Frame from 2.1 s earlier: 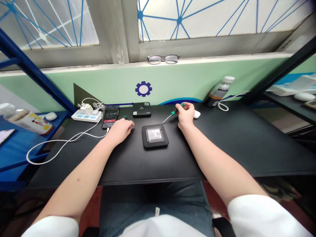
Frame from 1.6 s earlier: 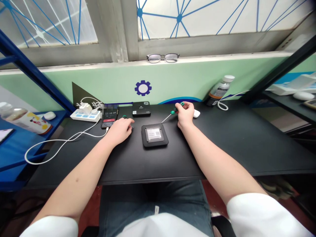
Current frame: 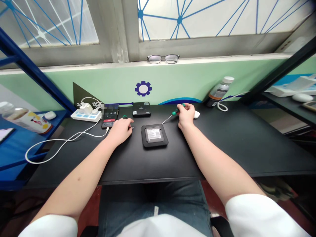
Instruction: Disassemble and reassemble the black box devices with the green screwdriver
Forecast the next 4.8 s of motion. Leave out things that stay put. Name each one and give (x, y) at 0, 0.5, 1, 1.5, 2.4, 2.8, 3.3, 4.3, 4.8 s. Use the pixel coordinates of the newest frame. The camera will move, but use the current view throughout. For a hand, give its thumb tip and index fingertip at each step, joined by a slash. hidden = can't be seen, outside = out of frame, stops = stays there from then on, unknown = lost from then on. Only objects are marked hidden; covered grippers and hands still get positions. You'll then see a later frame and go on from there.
green and black screwdriver: (175, 112) (175, 112) (175, 112) (175, 112) (174, 112) (175, 112) (175, 112) (173, 120) (171, 117)
left hand: (129, 128)/(133, 124) (131, 129)/(131, 129) (129, 127)/(131, 129) (128, 128)/(130, 130) (129, 128)/(131, 131) (130, 127)/(131, 130) (127, 124)/(130, 125) (124, 123)/(121, 122) (121, 109)/(121, 113)
right hand: (177, 104)/(184, 105) (178, 104)/(183, 104) (177, 104)/(183, 104) (177, 104)/(183, 104) (177, 104)/(183, 104) (177, 104)/(183, 104) (177, 104)/(182, 104) (168, 109)/(170, 109) (149, 150)/(143, 127)

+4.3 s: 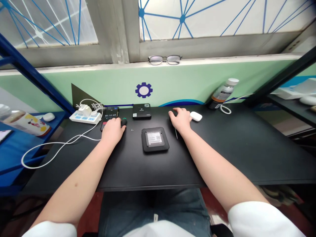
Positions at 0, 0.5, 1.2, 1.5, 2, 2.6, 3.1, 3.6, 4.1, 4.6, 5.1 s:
green and black screwdriver: (123, 123) (124, 118) (122, 119) (122, 118) (122, 118) (123, 119) (120, 118) (129, 121) (126, 119) (128, 120) (121, 119)
black box cover with label: (155, 139) (151, 139) (147, 137) stops
left hand: (123, 126)/(121, 125) (121, 112)/(120, 117) (127, 117)/(121, 113) (129, 119)/(123, 110) (130, 117)/(127, 118) (130, 118)/(127, 120) (126, 117)/(123, 119) (136, 123)/(132, 122) (133, 120)/(130, 120) (135, 121)/(131, 121) (125, 119)/(125, 119)
right hand: (169, 112)/(171, 111) (149, 155)/(143, 131) (143, 151)/(139, 128) (143, 152)/(138, 129) (143, 152)/(139, 130) (143, 152)/(138, 130) (143, 152)/(139, 130) (143, 152)/(139, 130) (145, 155)/(137, 129) stops

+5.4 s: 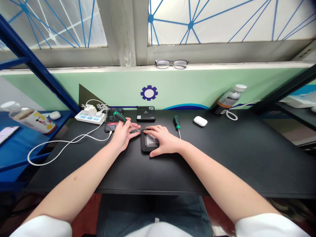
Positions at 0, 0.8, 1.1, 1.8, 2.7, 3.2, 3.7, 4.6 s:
left hand: (131, 119)/(129, 120) (131, 123)/(129, 122) (131, 123)/(129, 122) (132, 122)/(131, 125) (132, 123)/(133, 126) stops

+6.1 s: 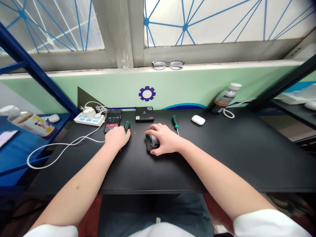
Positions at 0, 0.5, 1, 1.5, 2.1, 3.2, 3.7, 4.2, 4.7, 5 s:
green and black screwdriver: (126, 129) (130, 126) (132, 127) (134, 128) (129, 127) stops
black box cover with label: (154, 141) (155, 136) (155, 137) (154, 139) (154, 139) (152, 138) (151, 138) (152, 138) (171, 148) (174, 173)
black box shell: hidden (146, 137) (146, 139) (149, 141) (148, 141) (145, 139) (146, 139) (147, 137) (148, 143) (152, 141)
left hand: (130, 131)/(123, 133) (149, 152)/(147, 127) (149, 153)/(146, 123) (137, 136)/(136, 124) (133, 128)/(135, 123) (153, 154)/(148, 120) (151, 152)/(146, 120) (151, 153)/(146, 119) (145, 154)/(148, 129) (147, 152)/(150, 130)
right hand: (151, 153)/(143, 134) (152, 150)/(147, 127) (151, 150)/(146, 128) (149, 150)/(145, 132) (151, 151)/(145, 134) (152, 153)/(149, 130) (151, 152)/(147, 128) (153, 152)/(149, 130) (179, 157)/(165, 134) (188, 194)/(179, 162)

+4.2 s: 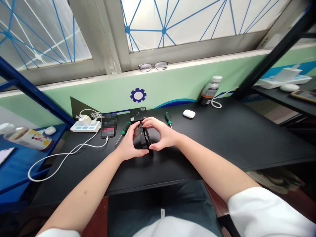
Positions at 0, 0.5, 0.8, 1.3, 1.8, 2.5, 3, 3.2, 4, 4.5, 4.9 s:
black box cover with label: (147, 137) (163, 142) (170, 165) (160, 159) (153, 154) stops
black box shell: (142, 137) (144, 142) (149, 140) (150, 134) (147, 132) (149, 136) (147, 137) (147, 134) (147, 134) (147, 131) (146, 130)
green circuit board: hidden (144, 140) (149, 138) (150, 132) (147, 131) (149, 135) (147, 133) (147, 131) (150, 131) (168, 126) (166, 127)
left hand: (148, 151)/(140, 120) (143, 152)/(143, 129) (145, 151)/(145, 130) (147, 144)/(143, 126) (143, 140)/(140, 127) (140, 139)/(138, 123) (135, 128)/(138, 126) (134, 127)/(137, 125) (136, 129)/(138, 128) (142, 140)/(141, 125) (142, 137)/(141, 126)
right hand: (150, 150)/(143, 129) (170, 149)/(156, 131) (183, 182)/(172, 155) (175, 172)/(166, 155) (165, 161)/(159, 149) (142, 133)/(142, 134) (137, 129)/(138, 129) (153, 114)/(155, 114) (151, 122)/(152, 120) (170, 117)/(166, 116) (169, 117)/(167, 116)

